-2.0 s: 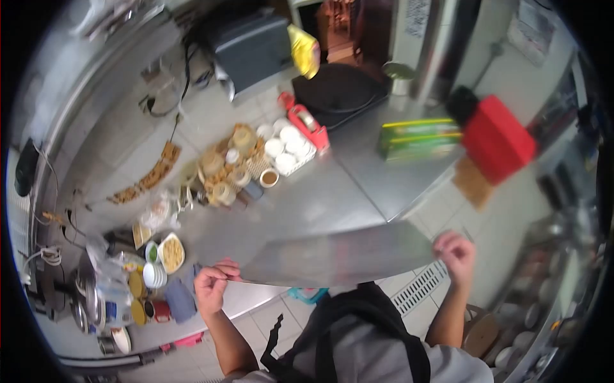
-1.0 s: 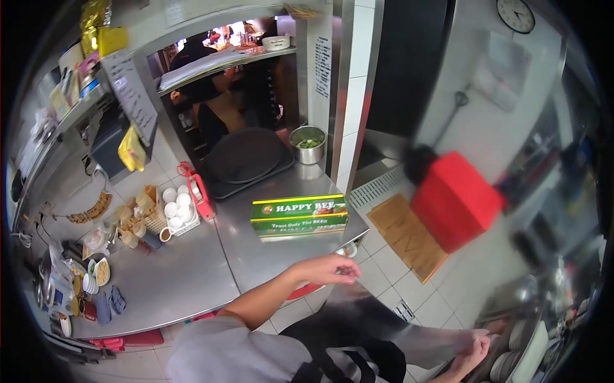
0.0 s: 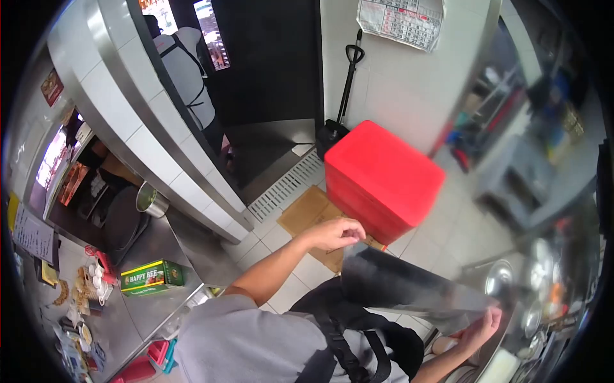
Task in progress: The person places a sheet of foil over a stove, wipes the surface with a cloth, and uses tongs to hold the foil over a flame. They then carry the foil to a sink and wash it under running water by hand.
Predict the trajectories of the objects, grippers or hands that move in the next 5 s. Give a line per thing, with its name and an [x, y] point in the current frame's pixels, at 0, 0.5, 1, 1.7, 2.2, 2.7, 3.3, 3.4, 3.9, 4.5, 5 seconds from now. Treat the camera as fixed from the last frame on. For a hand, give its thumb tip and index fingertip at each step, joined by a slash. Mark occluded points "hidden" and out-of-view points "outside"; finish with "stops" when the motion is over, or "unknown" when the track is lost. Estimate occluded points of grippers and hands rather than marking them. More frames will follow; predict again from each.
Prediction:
aluminum foil sheet: [411, 289] [491, 209] [537, 206] [567, 203] [574, 221] [584, 237] hidden hidden hidden hidden hidden
left hand: [356, 239]/[362, 235] [473, 156]/[474, 151] unknown
right hand: [488, 310]/[487, 311] [530, 256]/[531, 253] unknown

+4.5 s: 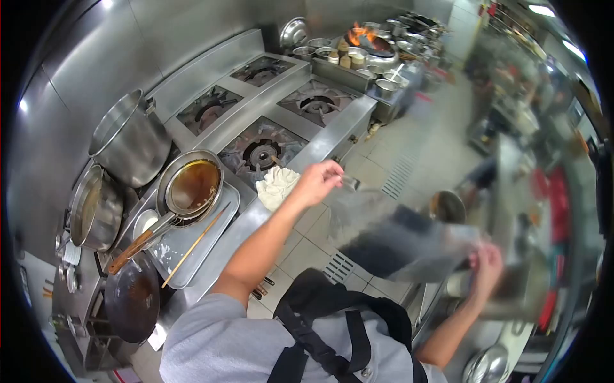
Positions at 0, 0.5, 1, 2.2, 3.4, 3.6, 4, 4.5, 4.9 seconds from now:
aluminum foil sheet: [401, 235] [301, 69] [250, 25] [238, 44] [239, 46] stops
left hand: [337, 176]/[339, 173] [242, 67]/[243, 67] [198, 38]/[197, 39] [203, 43]/[200, 44] [205, 42]/[203, 43] [203, 43]/[202, 44] [204, 43]/[202, 45] [213, 39]/[210, 37] [236, 59]/[237, 55]
right hand: [481, 245]/[482, 244] [351, 38]/[351, 39] [280, 4]/[280, 6] [259, 22]/[260, 22] [261, 23]/[261, 23] [261, 23]/[261, 23] [261, 24]/[261, 23] stops

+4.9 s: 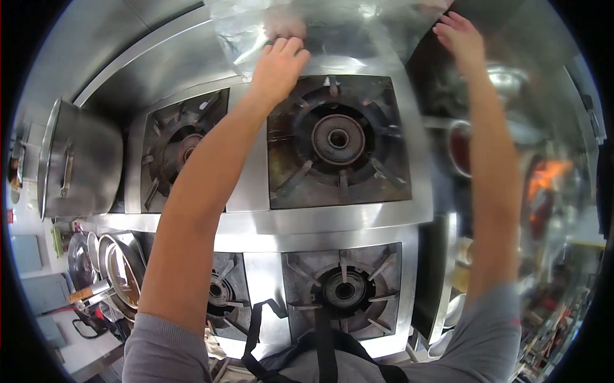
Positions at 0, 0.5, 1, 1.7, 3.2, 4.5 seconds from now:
aluminum foil sheet: [324, 31] [331, 32] [330, 32] [327, 35] [40, 273] hidden
right hand: [438, 22]/[447, 11] [431, 32]/[435, 22] [414, 50]/[415, 49] [415, 45]/[424, 40] [312, 315]/[188, 99] unknown

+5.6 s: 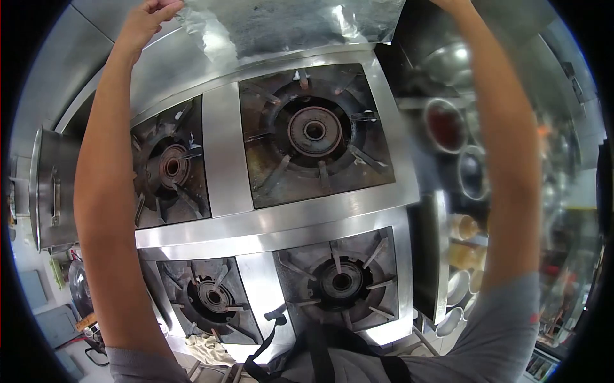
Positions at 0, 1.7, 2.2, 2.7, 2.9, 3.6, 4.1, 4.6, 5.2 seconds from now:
aluminum foil sheet: [288, 21] hidden hidden [280, 29] [281, 33] [278, 37] [284, 34] [283, 28] [285, 12]

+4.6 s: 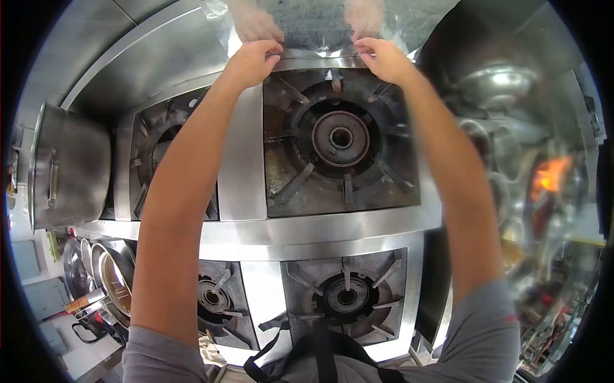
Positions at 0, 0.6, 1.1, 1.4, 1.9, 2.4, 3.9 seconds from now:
aluminum foil sheet: [321, 21] [328, 3] [325, 1] [323, 4] [328, 3] stops
left hand: [277, 55]/[279, 47] [280, 45]/[299, 7] [256, 44]/outside unknown
right hand: [364, 49]/[358, 40] [391, 28]/[391, 16] [396, 28]/[393, 3] [400, 31]/[393, 3] [411, 37]/[412, 8] [420, 36]/[424, 9] [445, 4]/[442, 2]

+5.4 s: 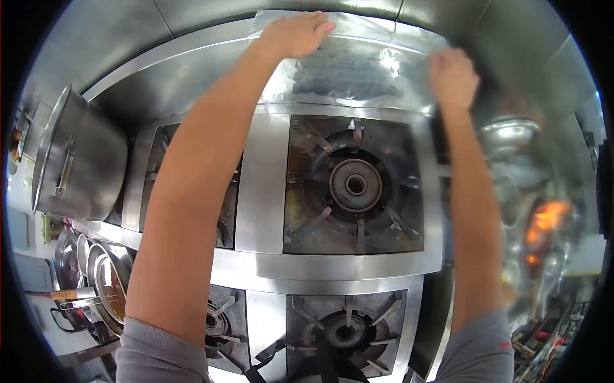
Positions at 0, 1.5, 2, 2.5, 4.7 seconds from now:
aluminum foil sheet: [350, 59] [336, 62] [354, 66] [358, 68] hidden
left hand: [334, 24]/[326, 12] [293, 20]/[280, 9] [346, 16]/outside [372, 32]/[364, 20] unknown
right hand: [437, 52]/[444, 55] [362, 24]/[364, 23] [382, 24]/[383, 23] [423, 36]/[423, 42] unknown

